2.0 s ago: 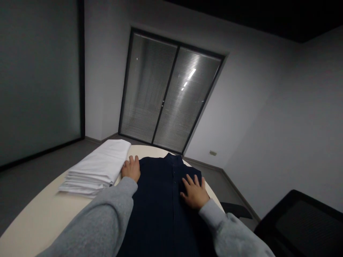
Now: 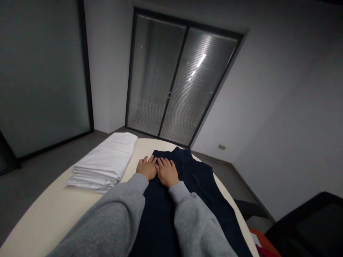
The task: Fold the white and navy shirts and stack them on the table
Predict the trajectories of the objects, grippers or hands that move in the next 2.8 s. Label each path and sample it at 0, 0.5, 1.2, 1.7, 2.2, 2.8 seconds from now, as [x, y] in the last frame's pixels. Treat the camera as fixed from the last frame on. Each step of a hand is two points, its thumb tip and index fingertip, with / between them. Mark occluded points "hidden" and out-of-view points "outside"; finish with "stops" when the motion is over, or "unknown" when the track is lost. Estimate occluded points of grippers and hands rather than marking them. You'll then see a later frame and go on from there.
navy shirt: [167, 203] [171, 203] [178, 193] [178, 196] [179, 197] [180, 199]
left hand: [157, 165]/[158, 159] [157, 165]/[158, 160] [173, 155]/[174, 150] [173, 152]/[173, 154] [178, 156]/[181, 155] [182, 161]/[184, 157]
right hand: [158, 166]/[159, 159] [162, 167]/[163, 160] [192, 160]/[194, 157] [193, 160]/[194, 160] [182, 161]/[182, 155] [182, 162]/[183, 155]

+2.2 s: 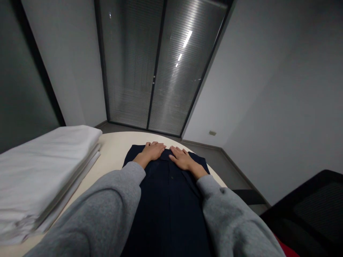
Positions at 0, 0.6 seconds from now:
left hand: [164, 149]/[167, 148] [169, 155]/[172, 149]

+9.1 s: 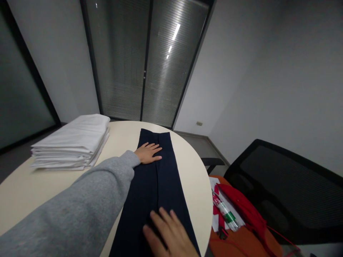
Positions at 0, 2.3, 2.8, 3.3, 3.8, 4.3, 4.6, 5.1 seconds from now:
navy shirt: [156, 187] [155, 161] [155, 166] [153, 175] [154, 170] [154, 175] [153, 181] [152, 187]
right hand: [150, 244]/[144, 220] [169, 134]/[169, 135] [170, 139]/[171, 142] [173, 157]/[169, 152] [172, 158]/[165, 150] [173, 146]/[170, 141] [172, 152]/[169, 147] [174, 170]/[168, 163]

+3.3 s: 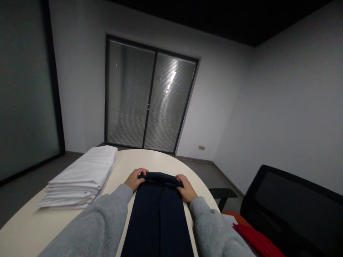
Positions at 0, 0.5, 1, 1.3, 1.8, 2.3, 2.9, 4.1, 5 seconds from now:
navy shirt: [159, 213] [160, 206] [160, 212] [160, 220] [159, 229] [156, 239] [156, 240] [157, 230] [157, 233]
left hand: [143, 181]/[145, 177] [151, 183]/[150, 181] [149, 174]/[153, 169] [149, 181]/[151, 177] [140, 197]/[144, 194] [140, 192]/[147, 190] [147, 174]/[143, 171] [156, 195]/[160, 184] [155, 186]/[158, 179]
right hand: [178, 188]/[175, 183] [177, 190]/[170, 181] [178, 176]/[175, 171] [177, 183]/[174, 178] [182, 206]/[174, 196] [174, 202]/[170, 193] [171, 202]/[169, 189] [159, 184]/[158, 177] [157, 188]/[157, 178]

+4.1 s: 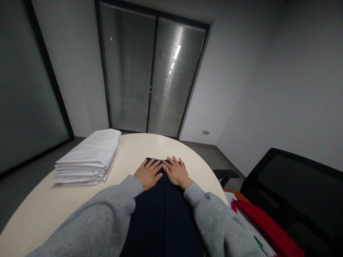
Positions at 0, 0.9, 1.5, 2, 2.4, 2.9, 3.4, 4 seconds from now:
navy shirt: [163, 206] [164, 208] [162, 231] [162, 231] [162, 237] [164, 232] [164, 210] [164, 205]
left hand: [162, 175]/[165, 166] [160, 168]/[163, 161] [139, 212]/[154, 199] outside outside outside [153, 195]/[151, 209] [146, 190]/[148, 180]
right hand: [164, 166]/[163, 159] [162, 169]/[162, 160] [175, 182]/[168, 173] outside outside outside [186, 217]/[188, 192] [189, 199]/[187, 189]

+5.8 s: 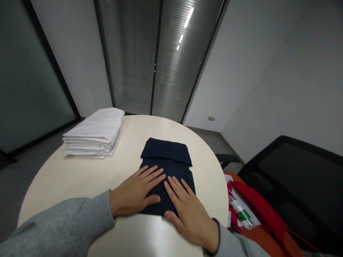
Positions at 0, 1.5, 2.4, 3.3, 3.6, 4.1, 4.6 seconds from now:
navy shirt: [167, 175] [163, 183] [162, 190] [158, 194] [160, 194] [180, 159] [188, 142]
left hand: [161, 202]/[168, 179] [172, 208]/[175, 210] [165, 202]/[172, 175] [149, 166]/[149, 156] [147, 168]/[148, 157] [141, 165]/[141, 152] [141, 181]/[148, 165]
right hand: [165, 215]/[164, 186] [170, 201]/[163, 191] [160, 185]/[163, 163] [161, 186]/[166, 168] [159, 177]/[161, 168] [182, 146]/[182, 144] [171, 140]/[174, 132]

